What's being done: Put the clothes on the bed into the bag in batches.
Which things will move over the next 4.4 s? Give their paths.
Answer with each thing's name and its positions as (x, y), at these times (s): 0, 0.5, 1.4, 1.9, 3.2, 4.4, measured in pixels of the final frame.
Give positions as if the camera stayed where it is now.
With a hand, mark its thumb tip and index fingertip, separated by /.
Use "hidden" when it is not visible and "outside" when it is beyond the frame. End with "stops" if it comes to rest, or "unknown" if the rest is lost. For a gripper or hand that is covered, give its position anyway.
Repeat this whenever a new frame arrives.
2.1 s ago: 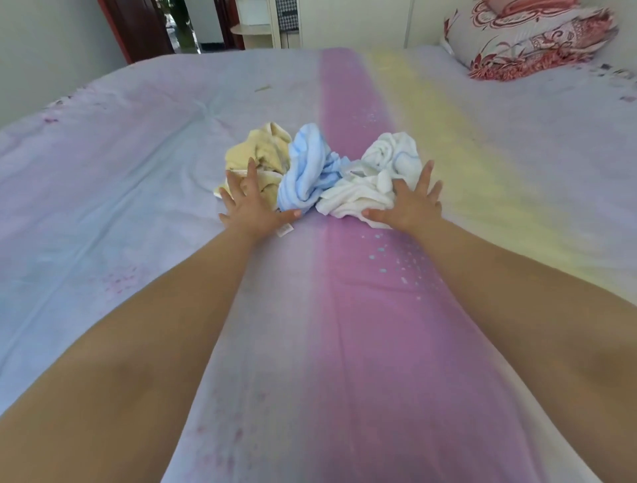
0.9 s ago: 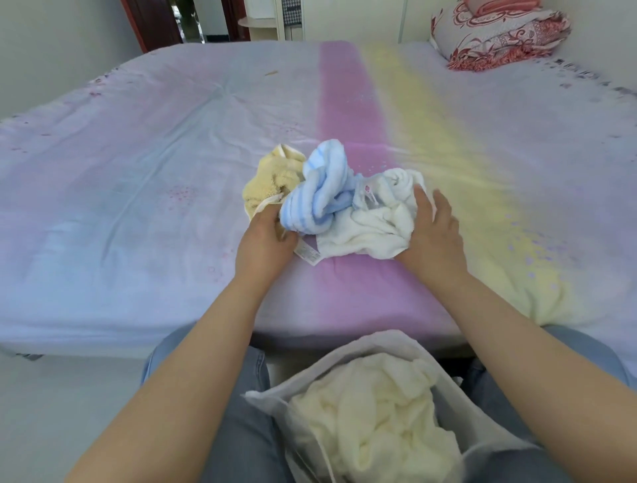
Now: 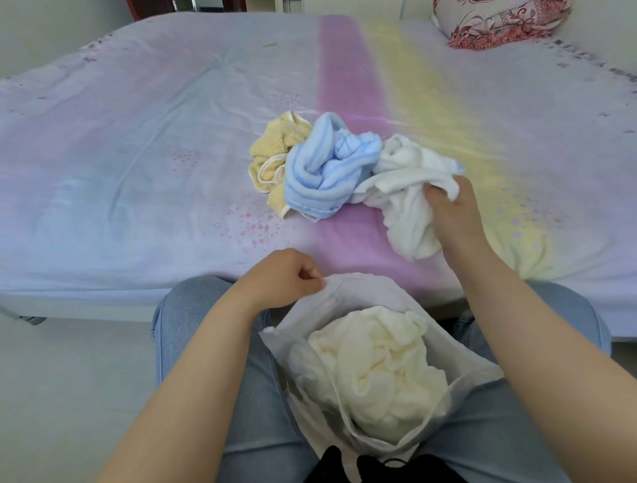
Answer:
white towel: (410, 191) (469, 184) (383, 257) (410, 249) (355, 331) (299, 307)
blue striped towel: (328, 167) (328, 167) (328, 167) (328, 167) (328, 167) (347, 183)
translucent plastic zip bag: (373, 367) (380, 355) (379, 362) (382, 362) (369, 358) (375, 351)
left hand: (323, 281)/(316, 289) (333, 257)/(331, 262) (324, 250)/(327, 259) (328, 253)/(336, 247) (326, 289)/(305, 299) (311, 265)/(288, 284)
right hand: (425, 188)/(419, 191) (497, 179)/(487, 174) (382, 226)/(414, 178) (477, 157)/(466, 170) (373, 347)/(342, 314) (332, 195)/(364, 150)

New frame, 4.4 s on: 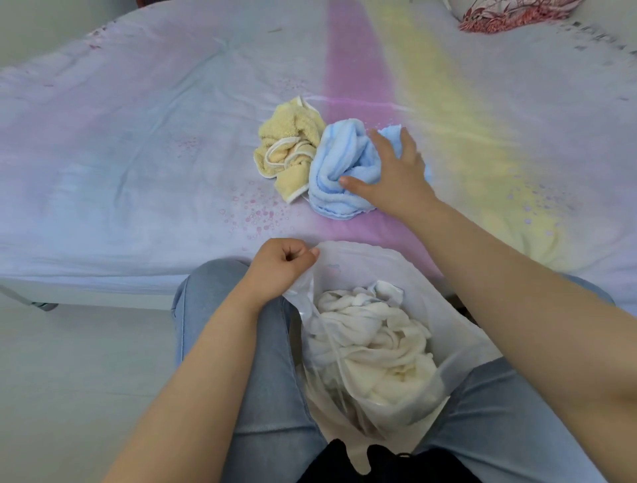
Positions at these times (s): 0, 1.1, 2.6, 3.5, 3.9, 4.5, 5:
blue striped towel: (353, 167) (345, 270) (364, 364) (313, 401) stops
yellow towel with white trim: (289, 147) (289, 147) (289, 147) (286, 151) (308, 197) (325, 282) (326, 285)
translucent plastic zip bag: (380, 339) (371, 367) (368, 342) (338, 323) (345, 334) (344, 361) (344, 366)
left hand: (316, 251)/(292, 269) (313, 251)/(300, 270) (312, 249)/(286, 265) (276, 227)/(254, 247) (278, 239)/(258, 252) (271, 277)/(254, 297) (277, 313)/(265, 334)
right hand: (338, 180)/(371, 134) (368, 302)/(354, 286) (347, 349)/(337, 326) (294, 177)/(293, 171) (319, 213)/(306, 198) (337, 321)/(324, 271) (347, 332)/(340, 291)

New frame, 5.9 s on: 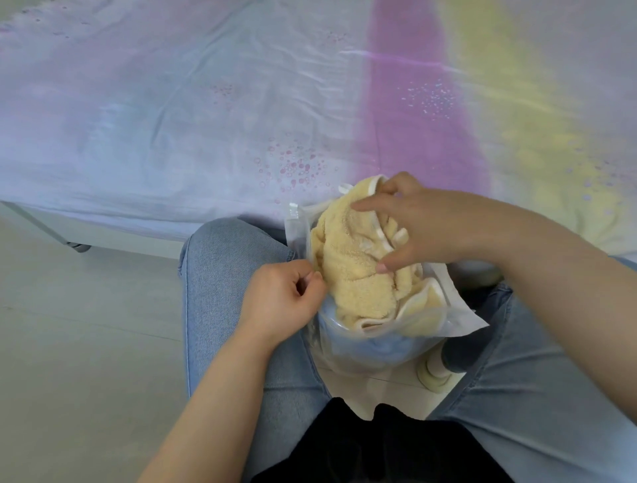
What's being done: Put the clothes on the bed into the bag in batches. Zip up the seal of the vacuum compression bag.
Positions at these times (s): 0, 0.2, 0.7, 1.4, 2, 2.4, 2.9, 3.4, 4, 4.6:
yellow towel with white trim: (366, 261) (365, 265) (355, 305) (358, 305) (369, 308) stops
translucent plastic zip bag: (376, 304) (374, 306) (364, 285) (364, 292) (379, 286) (384, 282) (402, 284) (401, 282) (398, 286) (393, 292)
left hand: (317, 274)/(301, 297) (316, 276)/(300, 297) (313, 270)/(298, 295) (316, 268)/(302, 290) (313, 242)/(329, 262) (289, 228)/(290, 219) (309, 231)/(315, 238) (310, 240)/(319, 245) (312, 243)/(317, 252) (314, 248)/(320, 249)
right hand: (374, 271)/(350, 202) (362, 277)/(341, 203) (359, 333)/(314, 302) (345, 279)/(325, 262) (464, 245)/(469, 260) (495, 243)/(496, 232) (346, 230)/(338, 204) (320, 224)/(326, 229) (314, 246)/(339, 247) (311, 250)/(321, 255)

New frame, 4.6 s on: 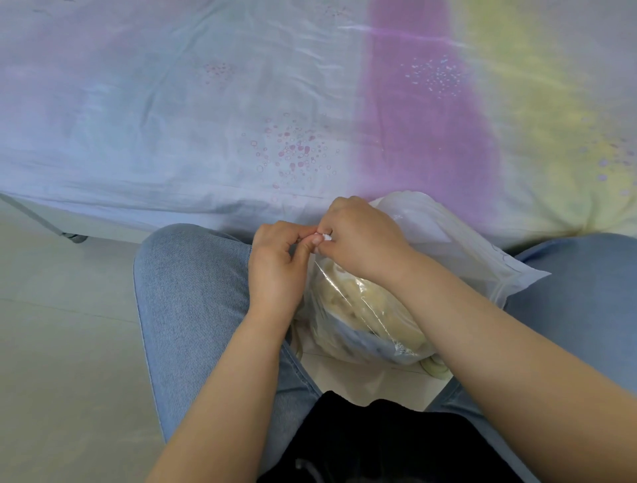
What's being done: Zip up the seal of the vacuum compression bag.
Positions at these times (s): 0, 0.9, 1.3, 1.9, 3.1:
translucent plastic zip bag: (398, 279) (390, 286) (385, 289) (372, 289) (368, 288)
left hand: (316, 234)/(321, 235) (335, 244)/(337, 234) (324, 238)/(324, 247) (354, 249)/(344, 242) (371, 243)/(361, 248)
right hand: (312, 236)/(323, 241) (351, 242)/(355, 243) (359, 250)/(362, 249) (364, 248)/(368, 242) (405, 264)/(409, 260)

